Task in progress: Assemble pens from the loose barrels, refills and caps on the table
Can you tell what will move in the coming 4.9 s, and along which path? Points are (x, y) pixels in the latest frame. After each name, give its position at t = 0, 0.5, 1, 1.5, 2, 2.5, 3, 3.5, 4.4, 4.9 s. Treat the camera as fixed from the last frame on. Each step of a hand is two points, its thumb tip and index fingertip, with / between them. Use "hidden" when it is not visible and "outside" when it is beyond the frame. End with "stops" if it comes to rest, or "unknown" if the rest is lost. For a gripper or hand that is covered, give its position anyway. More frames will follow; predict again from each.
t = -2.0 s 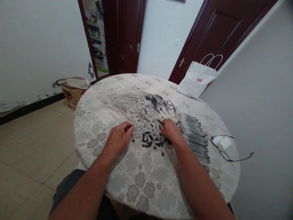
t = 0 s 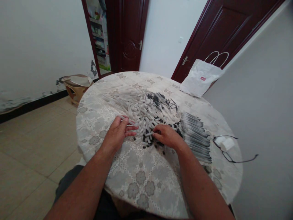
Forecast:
translucent pen barrel: (125, 120) (126, 121) (128, 122) (128, 121) (130, 122) (129, 122) (129, 121) (131, 122) (130, 113) (129, 116)
thin black pen refill: hidden hidden hidden hidden hidden (157, 106) (158, 119) (160, 119) (159, 118) (147, 125)
left hand: (130, 118)/(128, 120) (131, 120)/(130, 121) (133, 121)/(132, 123) (133, 121)/(132, 123) (134, 121)/(133, 124) (134, 122)/(134, 124) (135, 122)/(134, 124) (137, 122)/(134, 125) (134, 111)/(131, 114) (130, 113)/(128, 116)
right hand: (154, 134)/(154, 135) (155, 133)/(153, 130) (165, 122)/(163, 120) (162, 108)/(163, 106) (156, 104)/(160, 104) (159, 110)/(161, 111) (160, 127)/(162, 127) (163, 125)/(163, 128) (163, 129)/(157, 126) (158, 136)/(153, 130)

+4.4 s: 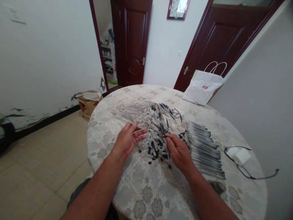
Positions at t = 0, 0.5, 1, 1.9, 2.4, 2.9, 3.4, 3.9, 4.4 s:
translucent pen barrel: (135, 125) (134, 129) (142, 136) (135, 130) (144, 135) (147, 137) stops
thin black pen refill: (163, 129) (152, 137) (151, 143) hidden hidden hidden hidden hidden hidden
small black end plug: (150, 163) (150, 163) (150, 163) (149, 162) (159, 144) stops
left hand: (139, 123)/(137, 126) (135, 126)/(133, 128) (142, 130)/(141, 132) (135, 128)/(135, 130) (146, 134)/(145, 135) (149, 135)/(146, 135) (149, 135)/(147, 136) (150, 136)/(147, 136) (151, 137)/(148, 137)
right hand: (167, 140)/(162, 137) (164, 147)/(158, 141) (159, 150)/(155, 145) (153, 162)/(151, 162) (160, 147)/(160, 147) (158, 145)/(158, 141) (159, 144)/(160, 142) (158, 145)/(159, 143) (158, 146)/(159, 144)

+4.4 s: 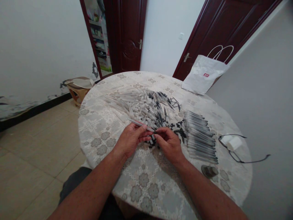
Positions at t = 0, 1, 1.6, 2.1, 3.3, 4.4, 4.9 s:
translucent pen barrel: (145, 126) (143, 127) (144, 127) (145, 128) (155, 124) (154, 125) (148, 127)
translucent pen cap: hidden hidden hidden hidden (139, 136) (138, 126) (131, 116)
left hand: (148, 126)/(145, 126) (150, 129)/(147, 128) (150, 129)/(147, 129) (151, 129)/(147, 130) (139, 141)/(139, 137) (140, 126)/(137, 127) (131, 118)/(131, 117)
right hand: (155, 136)/(156, 133) (157, 136)/(157, 133) (157, 136)/(156, 138) (157, 136)/(157, 140) (163, 132)/(161, 130) (162, 135)/(160, 131) (159, 137)/(157, 133)

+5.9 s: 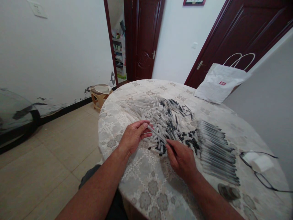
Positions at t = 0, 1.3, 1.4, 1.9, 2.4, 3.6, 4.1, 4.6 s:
translucent pen barrel: (157, 134) (216, 152) (215, 152) (213, 149) hidden hidden hidden hidden
translucent pen cap: (149, 126) (205, 146) (204, 146) hidden hidden hidden hidden hidden
left hand: (149, 124)/(150, 123) (161, 133)/(159, 132) (160, 132)/(158, 131) (153, 128)/(152, 127) (151, 131)/(152, 129) (141, 130)/(145, 129) (141, 131)/(146, 130) (145, 129)/(147, 129)
right hand: (168, 147)/(165, 142) (229, 159)/(225, 157) (230, 160)/(225, 158) (222, 155)/(218, 153) (180, 143)/(182, 141) (176, 141)/(171, 140) (174, 141)/(169, 140) (175, 141)/(169, 136)

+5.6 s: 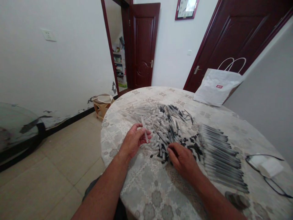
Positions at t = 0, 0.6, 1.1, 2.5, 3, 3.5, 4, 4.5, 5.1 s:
translucent pen barrel: (145, 130) (138, 124) (139, 128) (160, 147) (142, 130) (139, 130) (140, 131) (153, 137) (155, 137)
thin black pen refill: (164, 141) (163, 137) (159, 140) (164, 152) hidden hidden hidden hidden hidden
small black end plug: (152, 156) (152, 156) (152, 156) (152, 156) (152, 156) (152, 156) (153, 153) (164, 144) (165, 144)
left hand: (145, 128)/(143, 127) (140, 125)/(140, 125) (134, 123)/(135, 125) (163, 146)/(162, 147) (143, 130)/(144, 132) (144, 129)/(142, 132) (145, 130)/(143, 133) (157, 137)/(155, 137) (160, 140)/(157, 138)
right hand: (170, 149)/(168, 150) (171, 148)/(170, 149) (169, 150)/(168, 151) (164, 158)/(163, 153) (178, 144)/(176, 143) (161, 160)/(156, 156) (156, 156)/(155, 157) (166, 146)/(167, 144) (166, 147)/(166, 144)

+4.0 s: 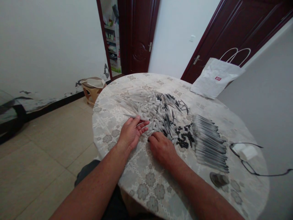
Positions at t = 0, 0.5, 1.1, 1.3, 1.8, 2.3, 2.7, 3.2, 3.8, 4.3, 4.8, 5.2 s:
translucent pen barrel: (136, 118) (149, 125) (151, 125) (152, 125) (151, 126) (152, 127) (151, 128) (152, 128) (153, 128) (152, 128) (152, 129) (155, 132)
small black end plug: (148, 140) (161, 132) (162, 131) (162, 132) (163, 132) (162, 134) (162, 135) hidden hidden hidden hidden hidden
left hand: (141, 117)/(139, 120) (154, 125)/(152, 125) (157, 128)/(154, 126) (157, 128)/(154, 126) (157, 129)/(154, 127) (158, 129)/(155, 129) (159, 130)/(156, 131) (159, 131)/(156, 131) (159, 130)/(156, 131) (160, 131)/(157, 132) (160, 133)/(157, 133) (163, 135)/(161, 136)
right hand: (151, 143)/(150, 144) (162, 134)/(163, 132) (162, 134)/(162, 132) (163, 134)/(163, 133) (163, 136)/(163, 133) (163, 137)/(163, 135) (164, 137)/(163, 138) (165, 135)/(164, 142) (165, 135)/(163, 140) (165, 135)/(165, 144) (166, 136)/(164, 145) (167, 141)/(165, 149)

